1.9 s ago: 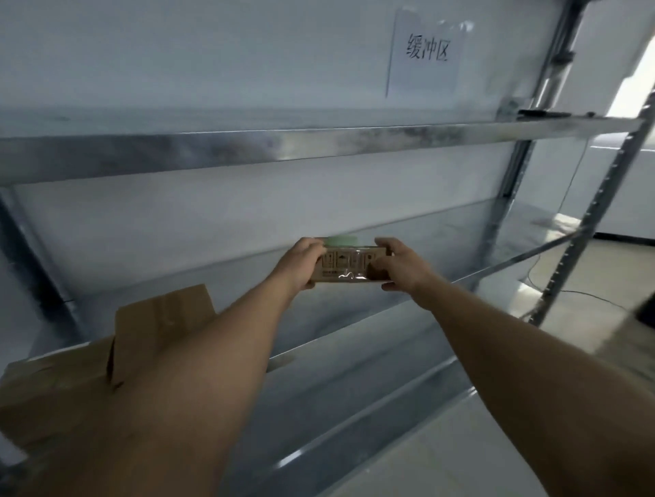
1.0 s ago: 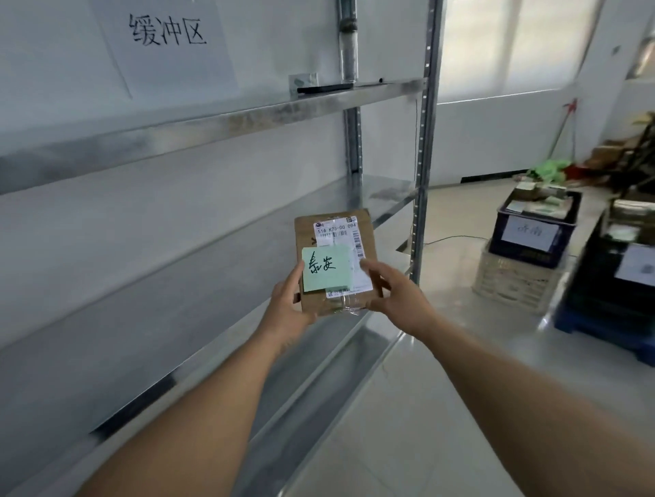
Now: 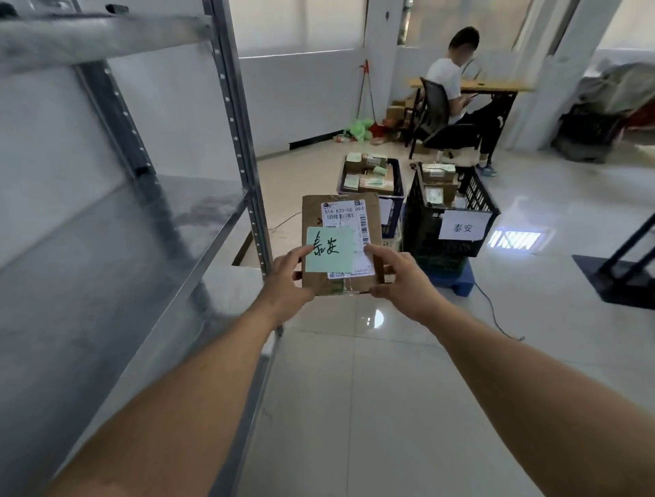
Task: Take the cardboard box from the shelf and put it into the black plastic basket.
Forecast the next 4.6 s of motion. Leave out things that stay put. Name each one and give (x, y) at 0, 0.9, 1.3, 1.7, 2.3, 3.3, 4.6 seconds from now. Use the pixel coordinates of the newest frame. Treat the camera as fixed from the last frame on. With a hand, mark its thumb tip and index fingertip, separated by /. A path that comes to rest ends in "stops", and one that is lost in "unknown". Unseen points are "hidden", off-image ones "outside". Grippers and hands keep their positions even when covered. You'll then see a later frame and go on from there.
flat cardboard box with green note: (342, 244) (472, 170) (472, 159) (471, 136) (470, 166) (460, 213) hidden
left hand: (321, 285)/(312, 245) (458, 192)/(452, 170) (460, 177)/(457, 158) (458, 153)/(458, 138) (457, 179)/(459, 168) (450, 219)/(450, 213) (433, 158)/(420, 146)
right hand: (373, 291)/(365, 246) (488, 199)/(488, 172) (485, 183)/(485, 161) (483, 154)/(482, 138) (483, 177)/(480, 167) (468, 220)/(466, 218) (443, 157)/(431, 149)

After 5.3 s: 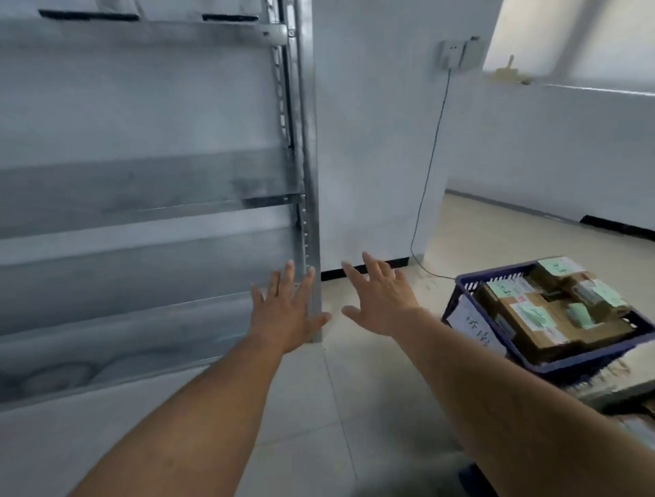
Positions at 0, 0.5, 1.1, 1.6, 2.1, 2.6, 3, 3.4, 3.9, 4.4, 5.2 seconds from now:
left hand: (329, 310)/(310, 263) (64, 335)/(18, 302) outside outside outside outside outside outside outside outside outside
right hand: (341, 304)/(344, 256) (86, 328)/(77, 283) outside outside outside outside outside outside outside outside outside

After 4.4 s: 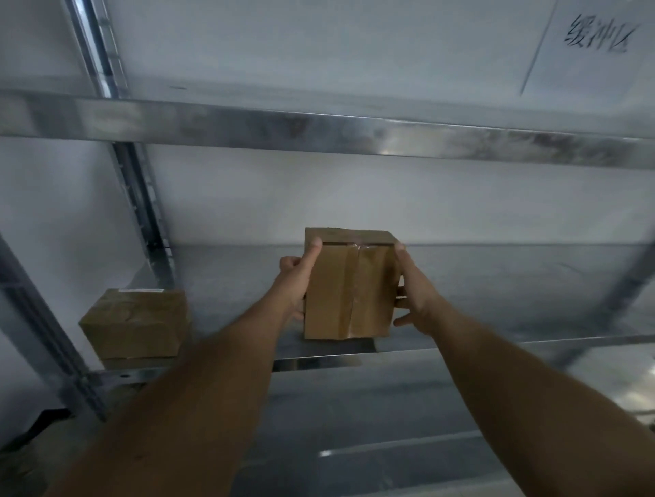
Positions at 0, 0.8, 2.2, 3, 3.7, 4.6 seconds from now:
larger printed cardboard box with green note: (350, 285) (388, 301) outside outside outside outside
left hand: (320, 233)/(308, 259) (365, 308)/(356, 301) outside outside outside outside
right hand: (394, 245)/(392, 264) (426, 317)/(428, 310) outside outside outside outside

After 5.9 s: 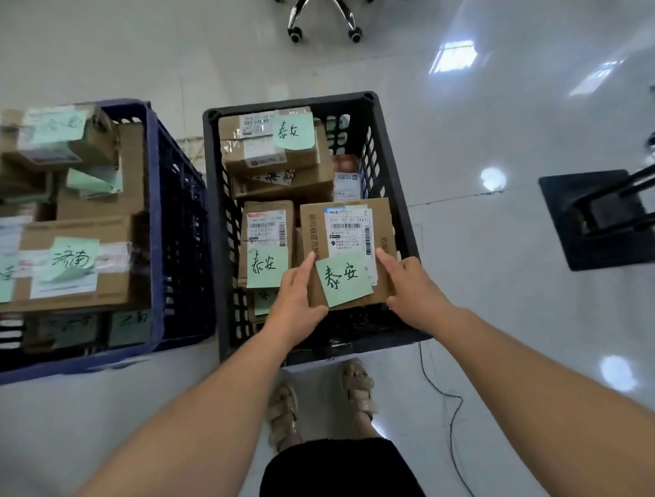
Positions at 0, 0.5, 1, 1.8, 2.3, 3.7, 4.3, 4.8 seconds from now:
left hand: (325, 309)/(309, 250) (324, 299)/(317, 252) (296, 280)/(269, 234) outside unknown
right hand: (388, 296)/(379, 243) (378, 300)/(366, 268) (365, 276)/(344, 241) outside unknown

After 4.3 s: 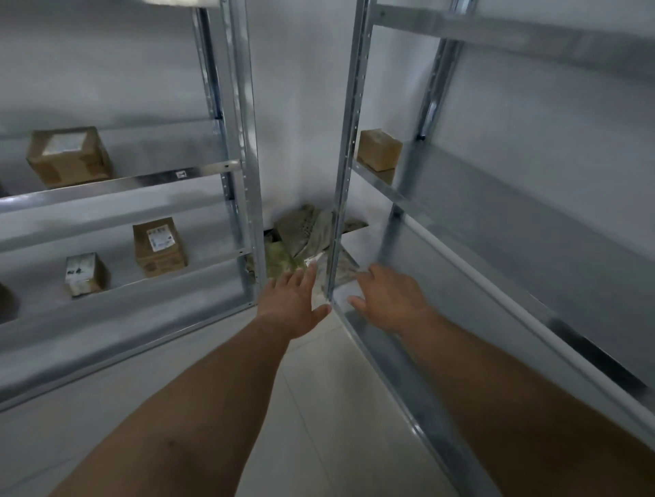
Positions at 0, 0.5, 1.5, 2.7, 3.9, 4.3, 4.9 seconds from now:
small cardboard box with green note: (379, 150) (379, 150) (379, 149) (488, 217) outside outside hidden
left hand: (330, 301)/(313, 255) (360, 201)/(350, 174) (378, 131)/(380, 121) (459, 209)/(482, 191) outside outside unknown
right hand: (347, 291)/(357, 274) (380, 197)/(387, 193) (390, 137)/(402, 149) (494, 232)/(538, 228) outside outside unknown

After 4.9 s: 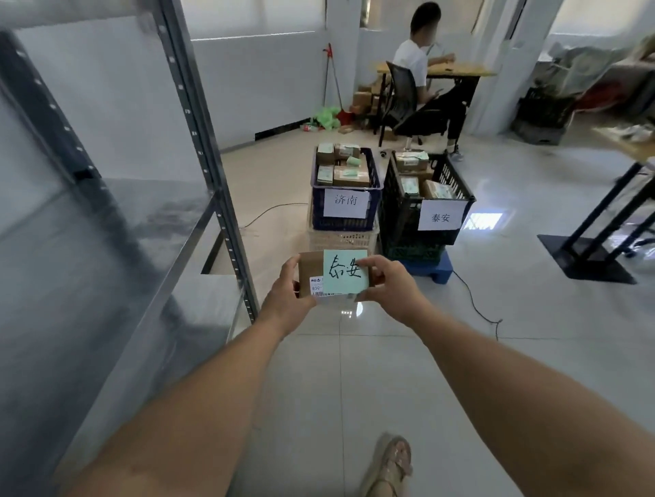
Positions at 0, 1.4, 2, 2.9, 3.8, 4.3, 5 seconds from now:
small cardboard box with green note: (334, 274) (433, 150) (436, 153) (431, 175) (414, 162) stops
left hand: (323, 294)/(303, 253) (422, 157)/(418, 142) (428, 157)/(422, 146) (424, 176)/(418, 168) (407, 163)/(402, 158) (403, 164)/(400, 159) (417, 150)/(411, 144)
right hand: (357, 298)/(356, 264) (445, 161)/(444, 148) (448, 159)/(445, 149) (443, 182)/(438, 174) (428, 165)/(422, 160) (424, 168)/(419, 163) (429, 150)/(423, 145)

